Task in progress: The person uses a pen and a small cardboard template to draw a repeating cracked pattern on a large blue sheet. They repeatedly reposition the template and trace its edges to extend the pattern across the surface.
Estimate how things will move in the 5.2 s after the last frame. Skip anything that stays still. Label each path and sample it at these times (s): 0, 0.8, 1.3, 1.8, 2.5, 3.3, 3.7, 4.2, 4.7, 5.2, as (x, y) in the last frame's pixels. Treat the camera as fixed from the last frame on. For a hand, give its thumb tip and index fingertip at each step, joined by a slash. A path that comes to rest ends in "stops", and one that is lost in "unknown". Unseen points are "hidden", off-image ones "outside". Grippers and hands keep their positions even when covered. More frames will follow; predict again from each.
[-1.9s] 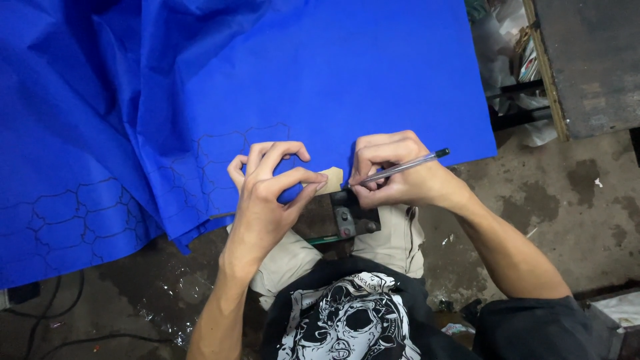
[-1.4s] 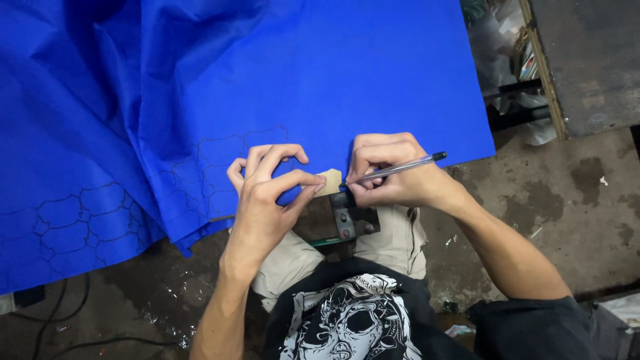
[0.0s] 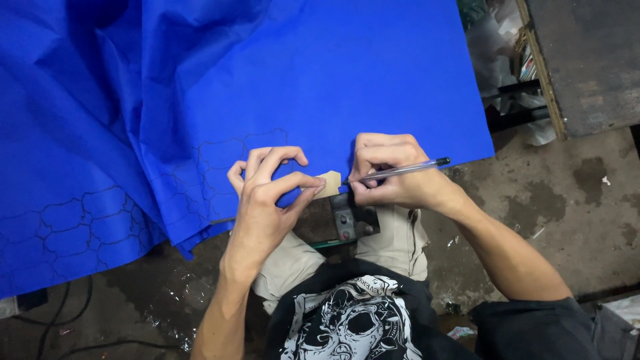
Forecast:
clear ballpoint pen with black ends: (396, 171) (398, 169) (397, 171) (398, 171) (370, 170) (346, 190) (345, 189) (348, 187) (349, 186) (341, 185)
small tan cardboard template: (323, 185) (323, 185) (324, 185) (324, 185) (319, 186) (310, 185) stops
left hand: (322, 187)/(321, 190) (322, 186)/(322, 188) (322, 187)/(323, 189) (321, 187)/(322, 188) (320, 186)/(313, 182) (315, 186)/(300, 180) stops
right hand: (344, 182)/(372, 185) (346, 171)/(374, 179) (344, 176)/(375, 182) (343, 177)/(374, 182) (317, 193)/(332, 190) (297, 203)/(317, 200) (299, 201)/(322, 199) (297, 200)/(325, 197) (299, 201)/(325, 198) (290, 205)/(320, 200)

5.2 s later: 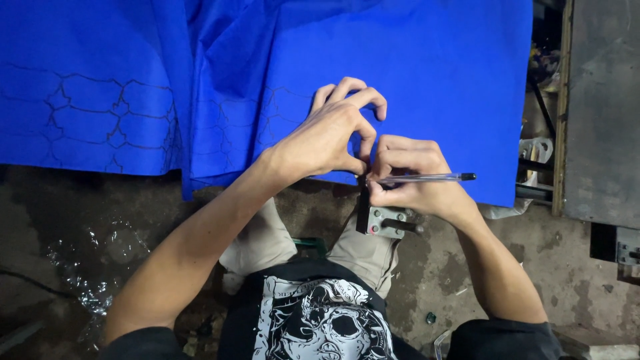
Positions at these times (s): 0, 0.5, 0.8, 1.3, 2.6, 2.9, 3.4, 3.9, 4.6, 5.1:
clear ballpoint pen with black ends: (420, 179) (420, 181) (451, 165) (468, 154) (411, 127) (414, 127) (418, 128) (424, 136) (431, 135) (436, 139)
small tan cardboard template: (364, 169) (364, 169) (371, 175) (383, 173) (374, 170) stops
left hand: (364, 174)/(358, 165) (363, 175)/(359, 165) (372, 178)/(362, 165) (375, 183)/(384, 176) (368, 196)/(384, 176) (372, 192)/(385, 176) (372, 192)/(384, 176) (372, 196)/(378, 184) (369, 197)/(384, 178) (394, 181)/(389, 176)
right hand: (357, 180)/(391, 186) (360, 182)/(393, 187) (385, 160)/(406, 163) (411, 156)/(429, 155) (365, 152)/(375, 153) (368, 151)/(381, 153) (373, 151)/(388, 153) (378, 154)/(392, 156) (383, 156)/(403, 158) (385, 158)/(406, 159)

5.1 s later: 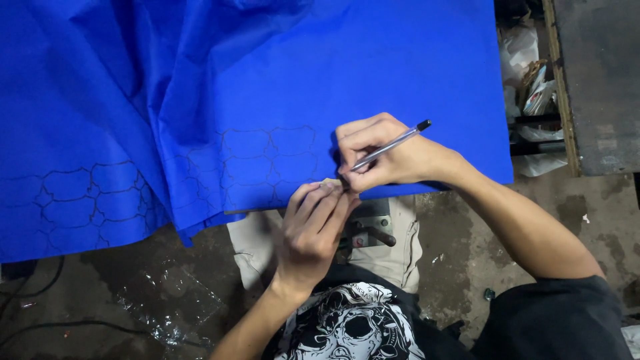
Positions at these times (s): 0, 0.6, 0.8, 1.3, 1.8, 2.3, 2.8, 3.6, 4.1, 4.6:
clear ballpoint pen with black ends: (387, 147) (389, 148) (389, 147) (397, 144) (408, 144) (411, 144) (391, 147) (418, 150) (421, 151) (426, 148)
right hand: (341, 178)/(361, 175) (344, 178)/(364, 175) (345, 177)/(363, 174) (353, 176)/(372, 173) (363, 176)/(384, 172) (365, 174)/(386, 170) (348, 176)/(363, 173) (367, 174)/(387, 173) (369, 179)/(387, 176) (372, 180)/(390, 178)

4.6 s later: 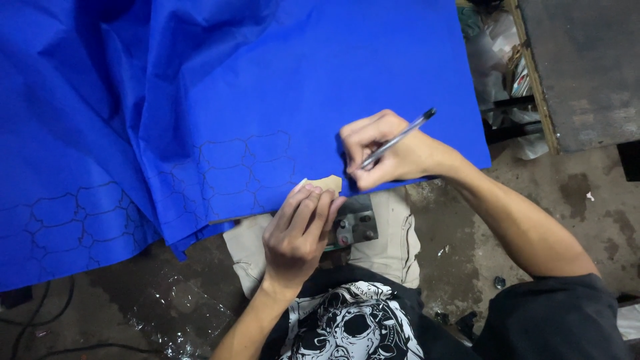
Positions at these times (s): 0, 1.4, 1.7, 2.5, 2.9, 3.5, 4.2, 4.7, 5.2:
clear ballpoint pen with black ends: (394, 141) (401, 179) (401, 178) (403, 175) (398, 168) (399, 169) (414, 146) (397, 148) (367, 136)
small tan cardboard template: (322, 188) (282, 196) (282, 196) (282, 197) (282, 195) (282, 195) (275, 201) (254, 203) (267, 189)
left hand: (345, 196)/(333, 191) (295, 205)/(290, 201) (294, 205)/(291, 201) (294, 205)/(291, 201) (294, 204)/(292, 201) (295, 205)/(290, 200) (283, 215)/(282, 207) (264, 213)/(255, 200) (275, 199)/(277, 194)
right hand: (346, 178)/(362, 174) (345, 190)/(373, 192) (348, 188)/(372, 190) (348, 182)/(373, 187) (343, 178)/(366, 178) (344, 179)/(370, 179) (364, 148)/(383, 152) (352, 150)/(366, 164) (321, 157)/(323, 145)

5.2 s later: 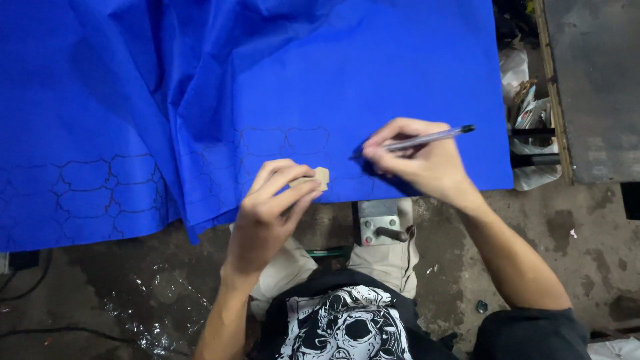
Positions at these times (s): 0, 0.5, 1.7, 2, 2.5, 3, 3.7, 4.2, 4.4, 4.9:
clear ballpoint pen with black ends: (413, 142) (411, 161) (405, 164) (408, 162) (408, 162) (412, 157) (410, 158) (435, 144) (443, 147) (431, 159)
small tan cardboard template: (311, 180) (349, 165) (352, 161) (353, 161) (353, 162) (354, 161) (352, 161) (360, 160) (363, 161) (365, 160)
left hand: (317, 191)/(321, 186) (352, 175)/(356, 158) (343, 170)/(330, 119) (344, 171)/(329, 120) (349, 164)/(331, 112) (350, 163)/(329, 112) (347, 163)/(325, 111) (362, 179)/(373, 170) (363, 169)/(366, 175) (369, 169)/(369, 169)
right hand: (365, 156)/(366, 146) (368, 171)/(369, 158) (366, 175)/(364, 159) (368, 170)/(367, 157) (369, 171)/(367, 157) (374, 162)/(372, 153) (371, 164)/(372, 155) (405, 128)/(379, 122) (418, 126)/(397, 125) (395, 168)/(391, 166)

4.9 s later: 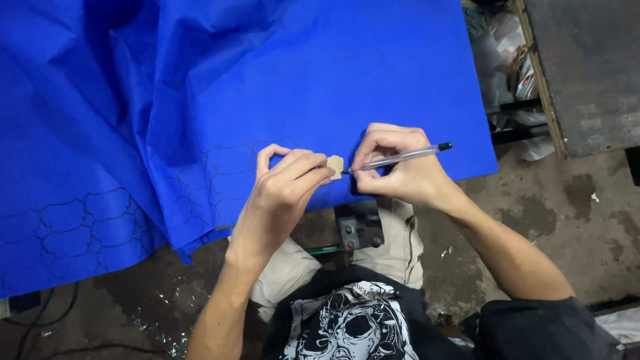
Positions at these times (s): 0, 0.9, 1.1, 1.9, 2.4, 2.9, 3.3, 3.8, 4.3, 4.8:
left hand: (332, 178)/(332, 178) (321, 174)/(333, 176) stops
right hand: (361, 172)/(356, 171) (353, 171)/(372, 176) (357, 170)/(375, 175) (353, 174)/(374, 179) (357, 170)/(374, 175) (348, 172)/(374, 176) (348, 172)/(373, 177) (350, 166)/(375, 173) stops

